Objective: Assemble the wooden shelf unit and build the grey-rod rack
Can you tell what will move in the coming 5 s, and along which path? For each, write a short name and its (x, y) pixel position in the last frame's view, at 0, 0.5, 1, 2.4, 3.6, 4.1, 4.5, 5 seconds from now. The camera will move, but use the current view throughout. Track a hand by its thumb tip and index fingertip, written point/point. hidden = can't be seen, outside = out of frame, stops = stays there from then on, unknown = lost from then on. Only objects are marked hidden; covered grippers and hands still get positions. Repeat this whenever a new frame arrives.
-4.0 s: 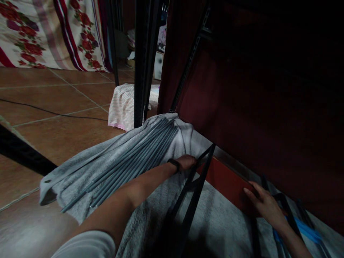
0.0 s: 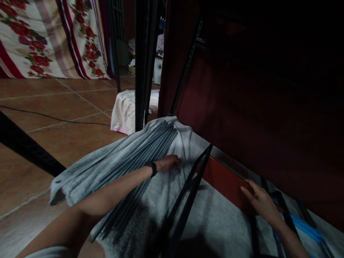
small metal screw: hidden (181, 163) (180, 158) (205, 151) stops
left hand: (176, 165)/(179, 167) (176, 171)/(179, 172) (178, 164)/(180, 166) (202, 153)/(206, 156) (211, 152)/(206, 152) (211, 153)/(206, 152) (209, 153)/(206, 153) (208, 150)/(205, 152)
right hand: (243, 189)/(243, 182) (243, 189)/(242, 182) (244, 188)/(242, 181) (244, 187)/(241, 181) (242, 184)/(237, 178) stops

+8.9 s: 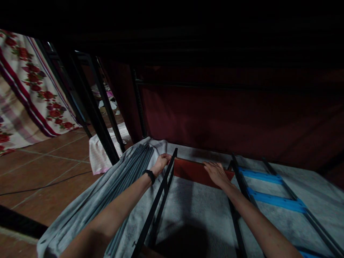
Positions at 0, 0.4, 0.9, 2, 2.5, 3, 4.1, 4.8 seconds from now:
small metal screw: hidden hidden hidden hidden hidden hidden (259, 183) (242, 174)
left hand: (174, 156)/(172, 159) (174, 157)/(172, 159) (173, 156)/(171, 159) (173, 158)/(171, 160) (160, 178)/(161, 177) unknown
right hand: (206, 167)/(202, 164) (206, 166)/(202, 163) (206, 166)/(202, 162) (206, 167)/(203, 163) (207, 166)/(204, 160) (212, 166)/(207, 162) (266, 180)/(259, 182) (244, 170)/(241, 172)

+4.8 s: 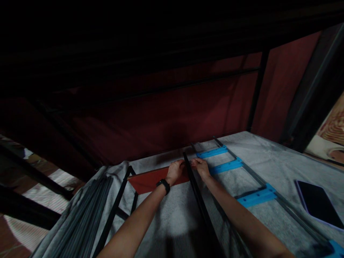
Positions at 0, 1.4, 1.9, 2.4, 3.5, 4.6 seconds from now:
right hand: (191, 159)/(191, 162) (191, 162)/(191, 164) (190, 162)/(191, 164) (189, 161)/(192, 164) (190, 160)/(193, 170) (190, 160)/(192, 164)

